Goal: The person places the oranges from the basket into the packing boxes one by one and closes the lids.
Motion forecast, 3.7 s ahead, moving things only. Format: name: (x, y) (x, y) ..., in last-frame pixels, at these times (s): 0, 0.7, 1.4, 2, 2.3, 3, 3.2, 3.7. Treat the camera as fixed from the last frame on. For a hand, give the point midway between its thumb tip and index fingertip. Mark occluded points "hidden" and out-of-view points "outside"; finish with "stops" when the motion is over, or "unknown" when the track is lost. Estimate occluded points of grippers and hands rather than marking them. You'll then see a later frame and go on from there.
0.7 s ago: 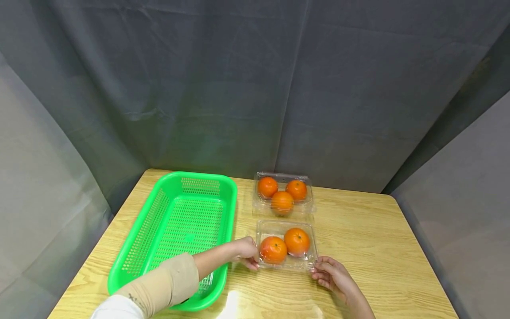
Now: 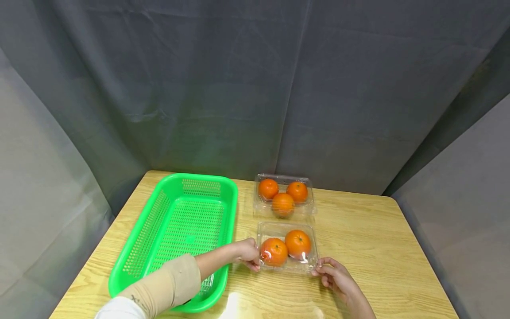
clear plastic box with two oranges: (287, 247) (287, 247) (287, 247) (287, 246) (286, 243) (285, 237) stops
left hand: (267, 261) (267, 261) (272, 241) (284, 250) (284, 247) (283, 239) stops
right hand: (322, 262) (322, 262) (323, 254) (312, 257) (312, 253) (310, 245) stops

